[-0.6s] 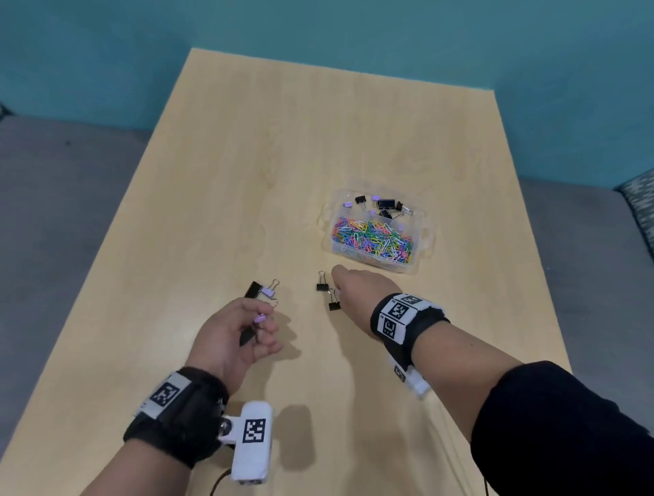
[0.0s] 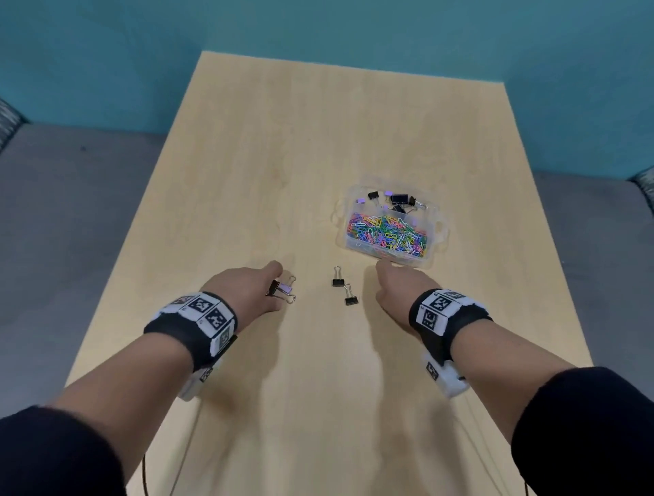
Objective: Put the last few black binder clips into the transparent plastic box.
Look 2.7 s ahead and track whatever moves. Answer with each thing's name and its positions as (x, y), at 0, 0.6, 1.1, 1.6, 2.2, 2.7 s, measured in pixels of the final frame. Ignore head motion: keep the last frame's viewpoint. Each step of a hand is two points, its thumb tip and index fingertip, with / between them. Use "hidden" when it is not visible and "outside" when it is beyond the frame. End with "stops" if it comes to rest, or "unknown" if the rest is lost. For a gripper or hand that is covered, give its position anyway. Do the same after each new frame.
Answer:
small black binder clip: (352, 299) (352, 299) (393, 278) (439, 255) hidden hidden
large black binder clip: (275, 288) (231, 291) hidden hidden hidden hidden
bunch of black and purple binder clips: (248, 318) (219, 312) hidden hidden hidden hidden
purple binder clip: (286, 288) (286, 288) hidden hidden hidden (258, 284)
light blue binder clip: hidden hidden hidden (447, 282) (418, 209) (418, 209)
left hand: (280, 296)/(274, 276) (233, 291)/(229, 295) (344, 201)/(359, 196) (355, 198)/(353, 186) (290, 283)/(290, 281) (260, 280)/(267, 274)
right hand: (390, 287)/(387, 283) (361, 283)/(367, 288) (368, 316)/(363, 298) (433, 255)/(439, 254) (412, 176)/(415, 184) (325, 273)/(336, 262)

